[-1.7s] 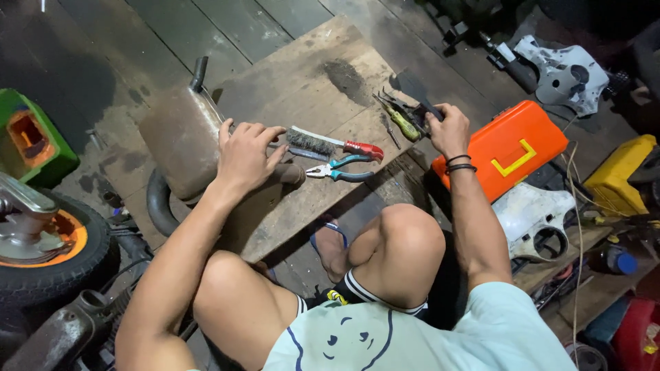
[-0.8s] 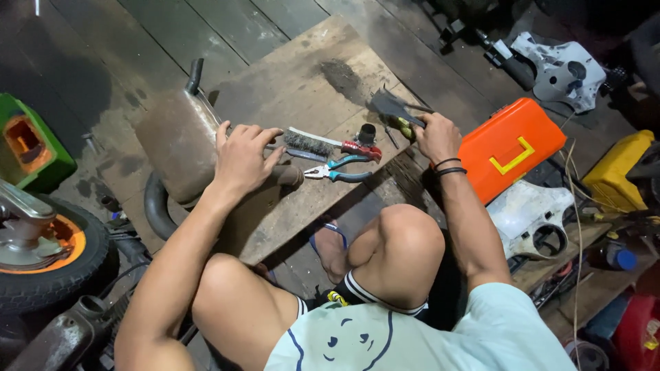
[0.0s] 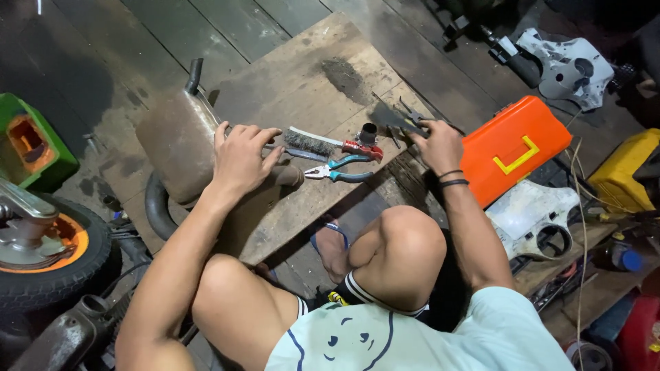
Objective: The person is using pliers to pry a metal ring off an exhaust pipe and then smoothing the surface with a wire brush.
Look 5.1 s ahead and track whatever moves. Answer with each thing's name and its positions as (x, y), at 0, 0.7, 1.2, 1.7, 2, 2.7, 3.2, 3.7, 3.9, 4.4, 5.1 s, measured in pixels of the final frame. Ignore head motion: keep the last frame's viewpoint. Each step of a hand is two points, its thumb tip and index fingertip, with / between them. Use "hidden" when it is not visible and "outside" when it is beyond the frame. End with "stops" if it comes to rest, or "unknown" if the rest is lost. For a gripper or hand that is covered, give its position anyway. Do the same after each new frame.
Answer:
dark metal scraper: (395, 120) (424, 118) (418, 104) (397, 101) (404, 110) (385, 99) (383, 89) (379, 88) (381, 103) (370, 89) (386, 111)
right hand: (414, 134)/(420, 126) (434, 138)/(445, 129) (448, 120)/(448, 112) (424, 86)/(425, 87) (432, 93)/(433, 90) (414, 86)/(416, 84) (409, 76)/(411, 73) (406, 78)/(408, 76) (409, 88)/(410, 86) (399, 88)/(400, 82) (395, 141)/(406, 146)

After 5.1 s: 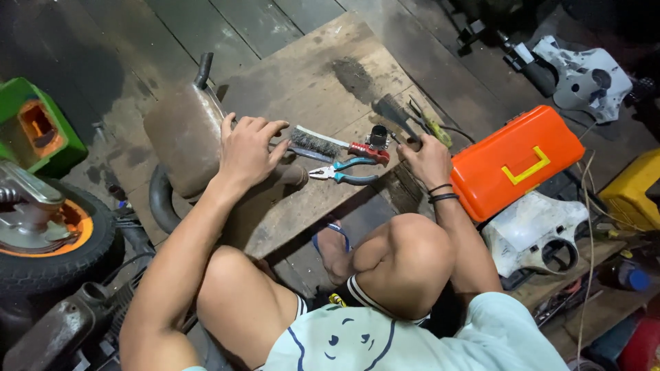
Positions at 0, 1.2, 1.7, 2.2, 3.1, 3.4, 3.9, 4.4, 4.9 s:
dark metal scraper: (396, 115) (385, 67) (311, 86) (328, 125) stops
black toothed metal ring sleeve: (378, 135) (378, 135) (378, 135) (378, 135) (362, 148) (197, 214) (169, 198) (225, 174) (287, 154)
left hand: (285, 140)/(284, 126) (267, 136)/(266, 122) (230, 148)/(222, 136) (267, 138)/(262, 125) (279, 144)/(273, 128) (308, 150)/(289, 108) (277, 150)/(262, 122) (287, 150)/(279, 123) (307, 152)/(301, 124)
right hand: (403, 146)/(414, 151) (407, 95)/(402, 90) (341, 95)/(345, 92) (342, 182)/(340, 155) (392, 116)/(398, 116) (293, 121)/(301, 120) (279, 133)/(279, 125) (294, 133)/(295, 121) (425, 132)/(437, 123)

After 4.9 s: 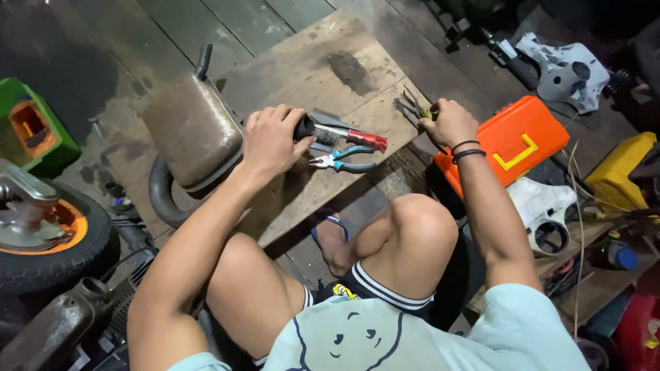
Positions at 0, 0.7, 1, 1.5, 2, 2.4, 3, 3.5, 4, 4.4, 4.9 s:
black toothed metal ring sleeve: (304, 127) (292, 122) (291, 120) (276, 116) (233, 116) (233, 116) (220, 115) (231, 103) (242, 111) (249, 110) (257, 109)
black bent-nose circlip pliers: (415, 111) (421, 113) (419, 113) (432, 65) (263, 107) (258, 114) (283, 97) (282, 105) (303, 71) (287, 82) (292, 82)
yellow-green handled screwdriver: (425, 111) (398, 127) stops
left hand: (310, 142)/(303, 114) (297, 135)/(292, 107) (299, 132)/(294, 104) (289, 128)/(276, 101) (259, 126)/(235, 98) (258, 124)/(236, 97) (243, 121)/(227, 98) (256, 96)/(247, 87) (273, 108)/(268, 103) (285, 113)/(279, 108) (291, 117)/(287, 115)
right hand: (424, 123)/(435, 113) (428, 124)/(438, 103) (426, 143)/(439, 108) (432, 83)/(441, 63) (304, 114)/(298, 75) (296, 119)/(296, 79) (316, 109)/(316, 76) (310, 122)/(311, 92) (306, 107)/(310, 92) (297, 118)/(300, 100) (303, 114)/(301, 98)

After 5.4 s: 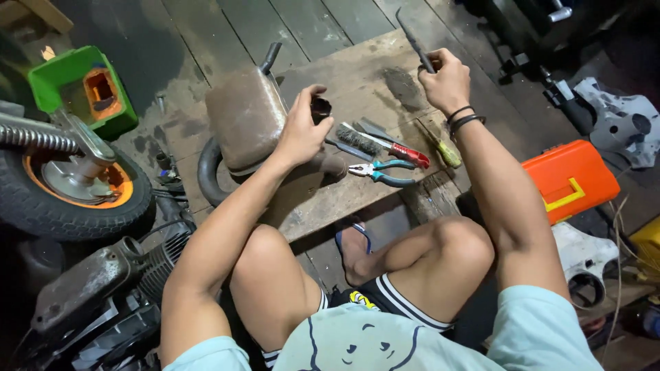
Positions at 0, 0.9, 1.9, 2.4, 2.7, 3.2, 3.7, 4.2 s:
black toothed metal ring sleeve: (321, 107) (302, 103) (308, 111) (308, 114) (296, 101) (289, 106) (299, 113) (299, 114)
black bent-nose circlip pliers: (421, 54) (355, 84) (352, 100) (352, 105) (381, 70) (386, 78) (366, 86) (348, 104)
left hand: (327, 120)/(323, 89) (319, 116)/(303, 83) (322, 122)/(308, 97) (321, 124)/(311, 99) (309, 113)/(295, 84) (308, 116)/(284, 84) (318, 125)/(299, 95) (319, 126)/(299, 98)
right hand: (426, 72)/(427, 60) (370, 98)/(378, 71) (369, 105)/(375, 84) (369, 113)/(376, 93) (384, 100)/(380, 87) (377, 86)/(385, 74) (372, 102)/(372, 87) (355, 116)/(353, 81)

